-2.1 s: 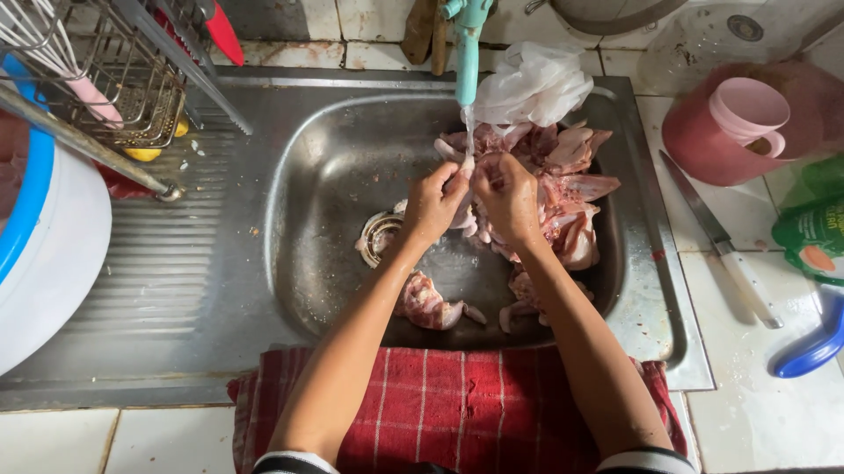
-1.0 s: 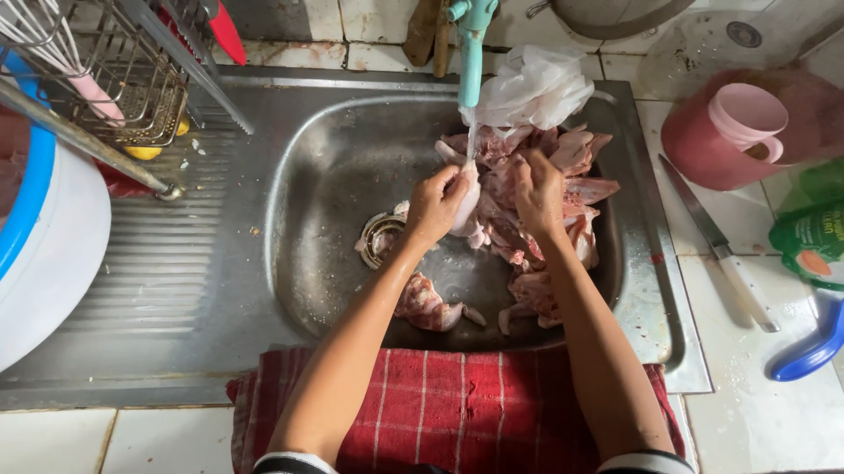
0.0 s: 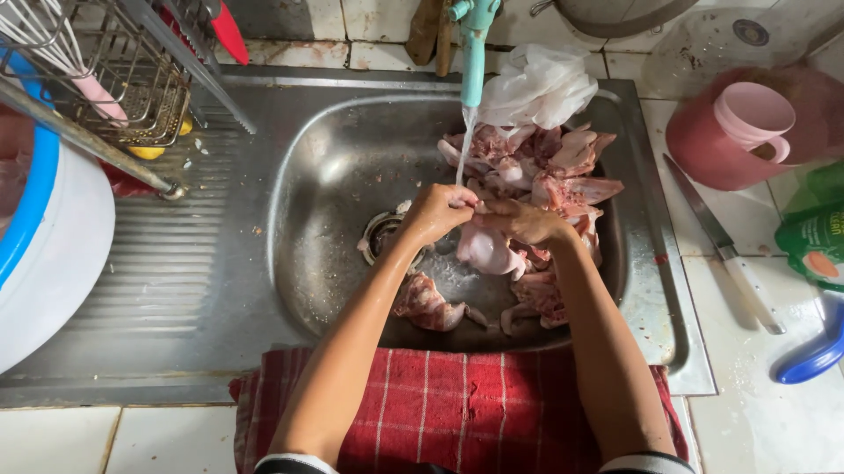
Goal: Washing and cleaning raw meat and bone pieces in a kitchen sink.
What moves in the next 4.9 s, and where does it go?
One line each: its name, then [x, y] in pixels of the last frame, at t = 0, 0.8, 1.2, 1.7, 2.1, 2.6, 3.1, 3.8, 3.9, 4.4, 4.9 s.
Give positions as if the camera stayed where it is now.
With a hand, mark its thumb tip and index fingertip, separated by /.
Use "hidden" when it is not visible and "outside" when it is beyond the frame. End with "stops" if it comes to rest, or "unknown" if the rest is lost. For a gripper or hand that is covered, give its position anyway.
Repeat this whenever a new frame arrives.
pale raw chicken piece with skin: [485, 245] [471, 245] [469, 241] [479, 236] [475, 235] [483, 243] [460, 206] [464, 179] stops
left hand: [472, 209]/[474, 203] [465, 199]/[461, 195] [460, 187]/[455, 184] [463, 197]/[464, 191] [461, 198]/[462, 189] [462, 203]/[456, 200] [443, 201]/[451, 192] [457, 166]/[477, 184] [442, 161]/[457, 171] [447, 160]/[467, 181] [448, 160]/[466, 158]
right hand: [480, 222]/[466, 214] [460, 218]/[465, 205] [462, 204]/[466, 203] [486, 221]/[463, 208] [472, 207]/[462, 199] [468, 213]/[468, 202] [481, 177]/[466, 174] [503, 148]/[471, 158] [500, 151]/[468, 157] [460, 180]/[467, 177] [488, 158]/[471, 172]

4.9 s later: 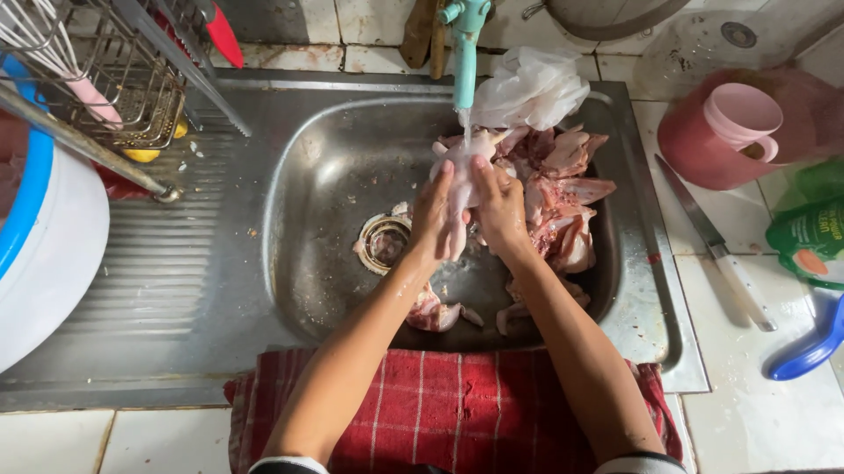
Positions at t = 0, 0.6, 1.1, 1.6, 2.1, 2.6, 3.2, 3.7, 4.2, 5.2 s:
pale raw chicken piece with skin: [460, 182] [448, 174] [449, 172] [459, 180] [420, 163] [428, 175] [437, 174] [452, 177] [462, 196] [457, 188]
left hand: [444, 166]/[461, 163] [419, 168]/[447, 183] [447, 171]/[449, 154] [454, 184]/[454, 174] [401, 162]/[425, 151] [411, 166]/[426, 134] [445, 200]/[435, 167] [456, 202]/[449, 179] [465, 210]/[455, 179] [464, 209]/[465, 186]
right hand: [484, 163]/[467, 178] [466, 172]/[454, 177] [456, 191]/[453, 190] [483, 170]/[484, 152] [436, 186]/[436, 167] [469, 175]/[468, 177] [446, 192]/[454, 169] [496, 157]/[489, 165] [479, 168]/[477, 166] [471, 175]/[480, 180]

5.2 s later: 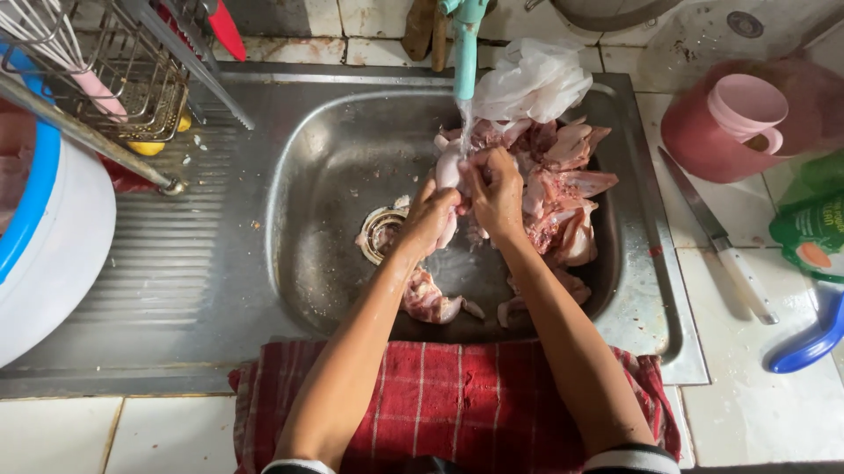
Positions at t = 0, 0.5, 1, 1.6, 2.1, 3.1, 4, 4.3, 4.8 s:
pale raw chicken piece with skin: [451, 176] [455, 170] [446, 166] [449, 166] [441, 162] [442, 176] [456, 197] [448, 197] [458, 205]
left hand: [459, 197]/[461, 175] [459, 191]/[457, 170] [444, 170]/[445, 183] [440, 179]/[462, 172] [434, 175]/[442, 181] [417, 163]/[449, 169] [402, 169]/[465, 174] [401, 165]/[459, 171] [416, 167]/[467, 201]
right hand: [464, 163]/[473, 168] [495, 153]/[491, 163] [462, 175]/[462, 159] [528, 144]/[525, 162] [462, 176]/[464, 168] [432, 192]/[457, 139] [512, 141]/[496, 153] [470, 177]/[463, 168] [473, 168]/[477, 168]

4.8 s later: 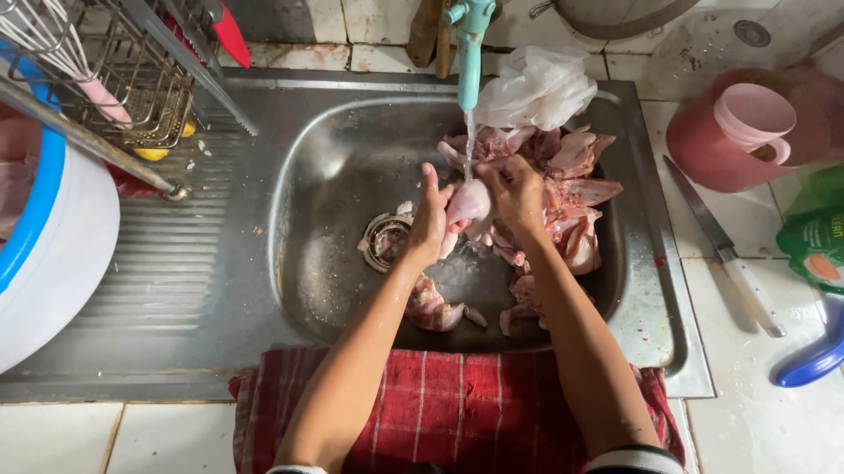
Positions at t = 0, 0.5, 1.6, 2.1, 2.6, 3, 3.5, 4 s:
pale raw chicken piece with skin: [467, 205] [448, 195] [454, 178] [466, 200] [447, 205] [464, 184] [447, 174] [466, 188]
left hand: [426, 167]/[476, 201] [404, 162]/[462, 176] [414, 168]/[445, 176] [445, 169]/[473, 155] [432, 158]/[477, 174] [456, 175]/[472, 206] [462, 174]/[460, 164] [479, 192]/[478, 206]
right hand: [482, 169]/[486, 169] [460, 186]/[464, 167] [478, 163]/[468, 166] [467, 166]/[463, 167] [448, 200]/[452, 178] [466, 172]/[465, 165] [461, 175]/[456, 160] [506, 143]/[500, 169]

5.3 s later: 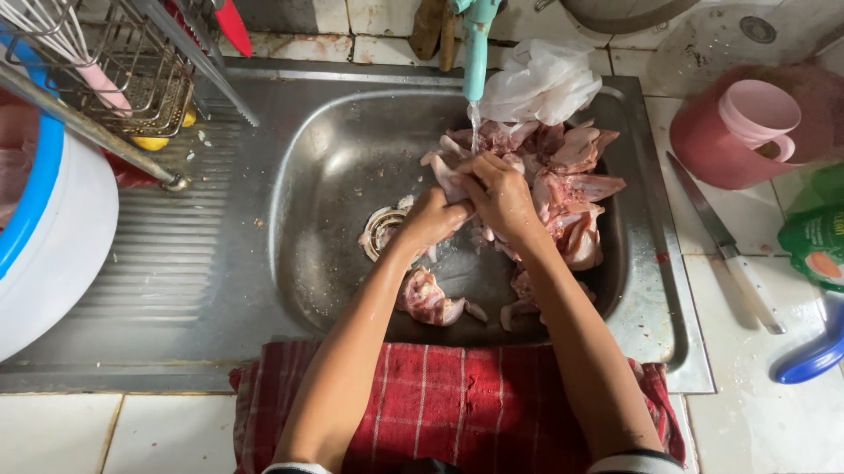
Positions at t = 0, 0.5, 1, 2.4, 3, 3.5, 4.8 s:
pale raw chicken piece with skin: [451, 182] [472, 182] [439, 175] [438, 174] [440, 174] [435, 172] [479, 199]
left hand: [470, 209]/[461, 218] [489, 208]/[485, 214] [463, 190]/[460, 197] [442, 171]/[462, 171] [449, 179]/[457, 180] [441, 181]/[446, 183] [464, 178]/[441, 143]
right hand: [460, 178]/[462, 172] [506, 135]/[494, 157] [469, 182]/[466, 167] [465, 169]/[464, 161] [464, 168]/[466, 168] [457, 178]/[463, 166] [479, 164]/[469, 168]

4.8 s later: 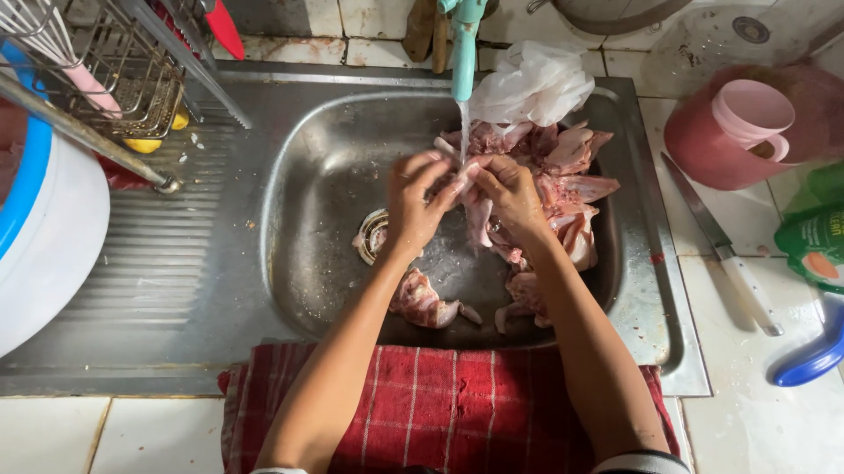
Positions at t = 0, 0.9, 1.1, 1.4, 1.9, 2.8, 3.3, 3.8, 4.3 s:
pale raw chicken piece with skin: [475, 204] [464, 199] [457, 210] [459, 211] [457, 215] [459, 211] stops
left hand: [460, 184]/[437, 148] [450, 180]/[456, 170] [448, 183]/[451, 172] [455, 191]/[457, 175] [455, 190]/[457, 178] [456, 183]/[459, 174] [454, 181]/[455, 175] [458, 194]/[459, 180] [460, 183]/[463, 179]
right hand: [475, 169]/[465, 173] [476, 171]/[468, 167] [466, 177]/[464, 171] [474, 175]/[470, 172] [472, 169]/[469, 171] [472, 172]/[468, 170] [470, 174]/[461, 176] [474, 181]/[468, 179] [494, 162]/[486, 169]

